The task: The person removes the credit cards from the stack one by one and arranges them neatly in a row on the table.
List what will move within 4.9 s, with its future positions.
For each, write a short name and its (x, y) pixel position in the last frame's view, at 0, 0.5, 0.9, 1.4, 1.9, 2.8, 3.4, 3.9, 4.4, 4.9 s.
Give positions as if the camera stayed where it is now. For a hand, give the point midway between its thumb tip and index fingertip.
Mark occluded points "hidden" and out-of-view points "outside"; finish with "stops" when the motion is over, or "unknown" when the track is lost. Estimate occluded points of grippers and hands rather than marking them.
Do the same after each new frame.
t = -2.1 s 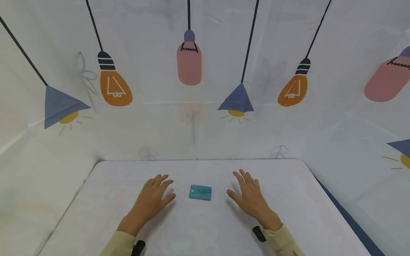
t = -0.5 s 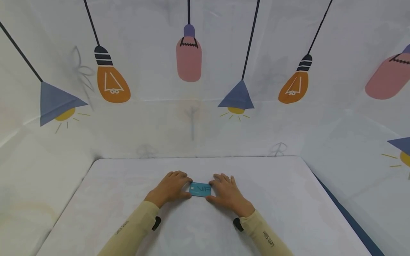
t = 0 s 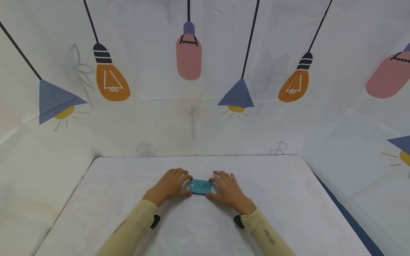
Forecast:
teal VIP card: (201, 186) (193, 188) (179, 191) (155, 200) (132, 209) (129, 217) stops
left hand: (191, 189) (183, 190) (170, 193) (145, 202) (122, 211) unknown
right hand: (208, 191) (200, 192) (187, 195) (163, 201) (141, 210) (135, 216) (136, 216) (144, 209) (158, 200) (178, 195)

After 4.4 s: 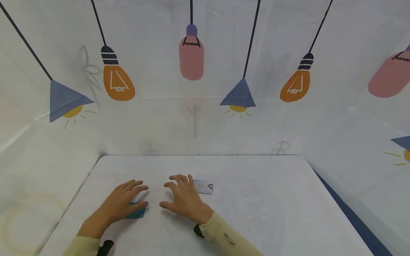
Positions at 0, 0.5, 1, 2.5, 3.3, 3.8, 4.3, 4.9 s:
white card with diamond print: (203, 186) (203, 186) (203, 186) (202, 184) (202, 183) (202, 183) (200, 184) (189, 185)
left hand: (146, 199) (160, 193) (173, 192) (194, 187) (194, 187) (193, 186) (191, 187) (181, 188)
right hand: (161, 197) (181, 192) (197, 189) (211, 190) (210, 189) (211, 188) (209, 190) (199, 190)

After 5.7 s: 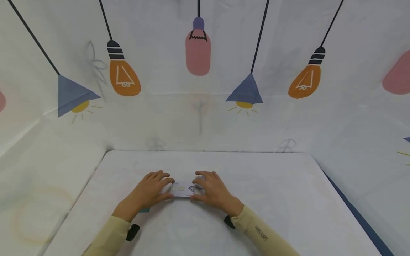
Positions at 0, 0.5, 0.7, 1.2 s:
white card with diamond print: (183, 189) (177, 194) (173, 196) (168, 203)
left hand: (172, 191) (166, 198) (162, 200) (157, 205)
right hand: (192, 194) (185, 199) (182, 200) (176, 206)

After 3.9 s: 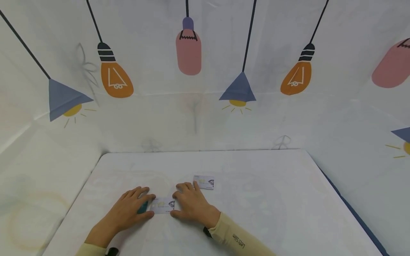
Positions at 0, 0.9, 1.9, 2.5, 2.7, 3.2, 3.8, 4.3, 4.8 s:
left hand: (153, 207) (163, 202) (172, 197) (182, 192) (185, 190) (192, 185) (195, 183) unknown
right hand: (171, 207) (181, 200) (198, 191) (208, 187) stops

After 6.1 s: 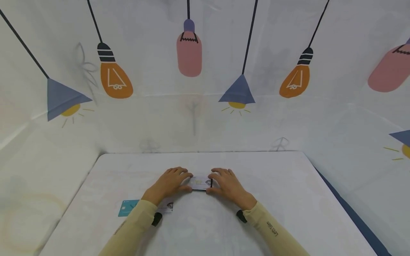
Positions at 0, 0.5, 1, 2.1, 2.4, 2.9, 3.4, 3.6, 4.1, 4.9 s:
white card with diamond print: (201, 183) (198, 188) (194, 194) (188, 205) stops
left hand: (192, 184) (189, 189) (185, 197) (179, 208) (177, 208) unknown
right hand: (208, 186) (206, 191) (202, 198) (196, 208) (195, 208) (194, 209) (195, 208) (194, 208) (195, 208) (197, 202)

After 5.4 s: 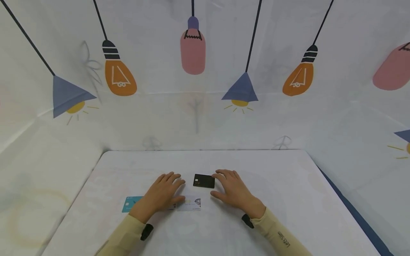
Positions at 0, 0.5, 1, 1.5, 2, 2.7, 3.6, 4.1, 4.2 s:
left hand: (184, 193) (188, 186) (193, 184) (195, 181) (196, 180) (196, 181) (196, 182) stops

